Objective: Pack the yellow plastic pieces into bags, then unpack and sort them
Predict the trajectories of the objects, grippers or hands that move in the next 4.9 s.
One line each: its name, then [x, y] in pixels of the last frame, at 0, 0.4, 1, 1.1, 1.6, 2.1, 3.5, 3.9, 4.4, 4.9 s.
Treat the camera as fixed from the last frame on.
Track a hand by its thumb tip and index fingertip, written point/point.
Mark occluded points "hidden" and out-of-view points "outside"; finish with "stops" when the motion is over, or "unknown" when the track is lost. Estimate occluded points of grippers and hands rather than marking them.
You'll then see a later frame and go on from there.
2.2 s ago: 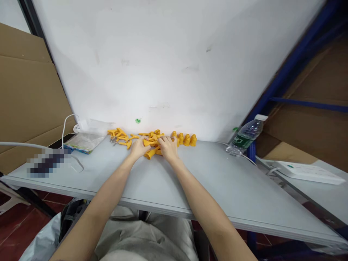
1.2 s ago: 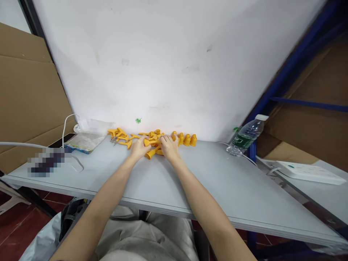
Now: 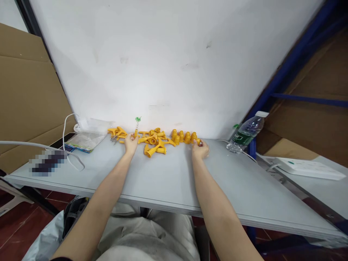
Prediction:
yellow T-handle corkscrew: [135, 133] [130, 133] [127, 130] [125, 128] [121, 134] hidden hidden hidden hidden hidden
yellow plastic corkscrew sleeve: [198, 142] [191, 144] [183, 145] [183, 145] [183, 145] [183, 146] [184, 145] hidden hidden hidden
yellow T-handle corkscrew: hidden hidden hidden hidden hidden hidden [142, 129] [148, 120] [150, 129] [146, 135]
yellow plastic corkscrew sleeve: hidden hidden hidden hidden hidden hidden hidden [147, 130] [155, 137] [156, 136]
left hand: [137, 136]/[137, 135] [141, 136]/[132, 128] [131, 134]/[130, 128] [130, 134]/[130, 128] [130, 140]/[128, 136] [130, 137]/[129, 134] [142, 133]/[142, 133] [146, 133]/[143, 129] [158, 142]/[156, 131] [147, 137]/[147, 129]
right hand: [195, 141]/[198, 140] [186, 143]/[187, 143] [180, 142]/[180, 145] [180, 142]/[179, 145] [181, 144]/[179, 146] [181, 145]/[179, 146] [182, 143]/[179, 144] [167, 135]/[164, 134] [155, 139]/[153, 136] [159, 140]/[156, 135]

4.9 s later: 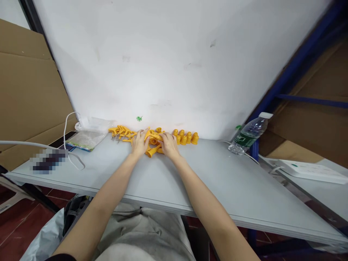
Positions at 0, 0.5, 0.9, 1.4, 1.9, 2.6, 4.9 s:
yellow T-handle corkscrew: [147, 135] [149, 139] [148, 140] [148, 140] [148, 141] [148, 141] [125, 129]
yellow plastic corkscrew sleeve: [157, 136] [157, 139] [158, 140] [158, 140] [159, 140] [159, 140] [193, 144]
left hand: [148, 137]/[149, 129] [148, 140]/[150, 134] [149, 142]/[150, 135] [149, 142]/[148, 135] [150, 142]/[148, 135] [149, 143]/[148, 136] [128, 137]/[130, 131]
right hand: [160, 140]/[157, 135] [158, 140]/[155, 137] [161, 140]/[158, 138] [162, 141]/[159, 139] [162, 141]/[158, 138] [162, 141]/[159, 139] [189, 143]/[191, 141]

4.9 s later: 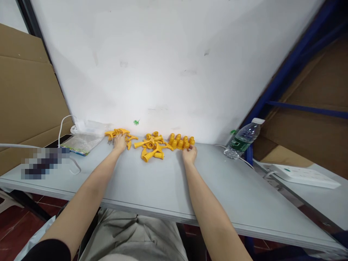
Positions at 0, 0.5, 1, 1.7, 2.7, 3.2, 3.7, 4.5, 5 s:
yellow T-handle corkscrew: hidden hidden [136, 127] [145, 135] [144, 145] [145, 144] [133, 137] [125, 134] [126, 130]
yellow plastic corkscrew sleeve: hidden hidden [137, 137] [156, 144] [156, 145] [155, 145] [179, 138] [194, 147] [194, 146]
left hand: [125, 140]/[127, 134] [135, 142]/[138, 138] [141, 140]/[139, 137] [145, 139]/[141, 131] [145, 145]/[148, 141] [148, 144]/[150, 141] [134, 134]/[132, 134] [126, 133]/[125, 133] [128, 137]/[128, 129]
right hand: [185, 147]/[188, 145] [187, 147]/[190, 144] [186, 143]/[187, 141] [155, 146]/[155, 142] [157, 147]/[155, 145] [157, 146]/[153, 144] [177, 139]/[178, 136] [192, 150]/[195, 147] [188, 150]/[190, 145]

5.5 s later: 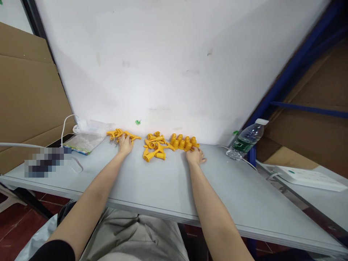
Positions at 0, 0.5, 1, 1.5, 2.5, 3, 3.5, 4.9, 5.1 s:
yellow T-handle corkscrew: [159, 148] [159, 148] [157, 144] [154, 138] [148, 141] [147, 146] stops
yellow plastic corkscrew sleeve: [150, 157] [150, 157] [151, 150] [156, 146] [156, 143] [157, 146] stops
left hand: [130, 141]/[130, 136] [139, 141]/[141, 138] [152, 152]/[150, 153] [153, 149]/[155, 150] [150, 145]/[151, 139] [152, 149]/[151, 144] [148, 149]/[151, 142] [148, 150]/[148, 144] [148, 149]/[148, 143]
right hand: [190, 151]/[191, 146] [191, 148]/[190, 143] [169, 142]/[167, 142] [153, 144]/[151, 147] [160, 143]/[156, 141] [161, 145]/[158, 144] [159, 147]/[156, 145] stops

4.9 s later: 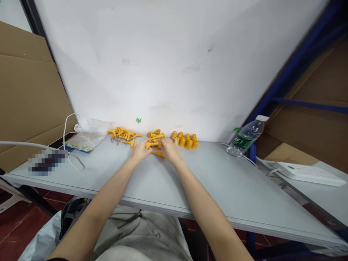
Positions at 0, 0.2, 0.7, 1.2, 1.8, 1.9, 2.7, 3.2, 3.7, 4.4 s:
yellow T-handle corkscrew: [148, 145] [148, 145] [147, 145] [144, 143] [136, 140] [136, 140] [134, 138] hidden hidden [126, 135]
yellow plastic corkscrew sleeve: [158, 144] [158, 144] [158, 144] [174, 137] [193, 144] [188, 144] [194, 146] [192, 145] [192, 146] [192, 140]
left hand: [149, 148]/[149, 142] [149, 147]/[149, 141] [149, 146]/[149, 141] [145, 145]/[145, 142] [140, 142]/[139, 139] unknown
right hand: [160, 144]/[158, 144] [160, 145]/[158, 143] [160, 145]/[158, 143] [172, 138]/[173, 136] [189, 143]/[194, 144] [184, 143]/[189, 144] [191, 148]/[190, 144] [189, 147]/[193, 142] [188, 146]/[191, 143] [188, 143]/[188, 136]

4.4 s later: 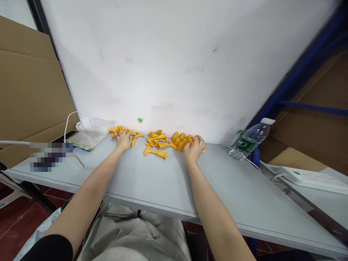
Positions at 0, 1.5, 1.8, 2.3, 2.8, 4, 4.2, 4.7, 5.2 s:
yellow T-handle corkscrew: [147, 151] [147, 143] [147, 142] [146, 143] [146, 144] [145, 144] [143, 142] [139, 136] [131, 136]
yellow plastic corkscrew sleeve: [162, 155] [156, 143] [157, 142] [157, 143] [158, 144] [158, 143] [164, 140] [174, 138] [194, 145]
left hand: [131, 136]/[133, 136] [149, 145]/[151, 139] [148, 143]/[150, 137] [148, 146]/[149, 140] [148, 147]/[148, 141] [146, 146]/[147, 140] [145, 144]/[145, 138] [140, 139]/[139, 137] [133, 138]/[135, 134]
right hand: [190, 144]/[190, 137] [157, 144]/[155, 142] [159, 143]/[156, 140] [159, 144]/[157, 141] [160, 144]/[158, 141] [162, 144]/[158, 141] [165, 143]/[162, 139] [172, 139]/[173, 136] [191, 145]/[194, 146]

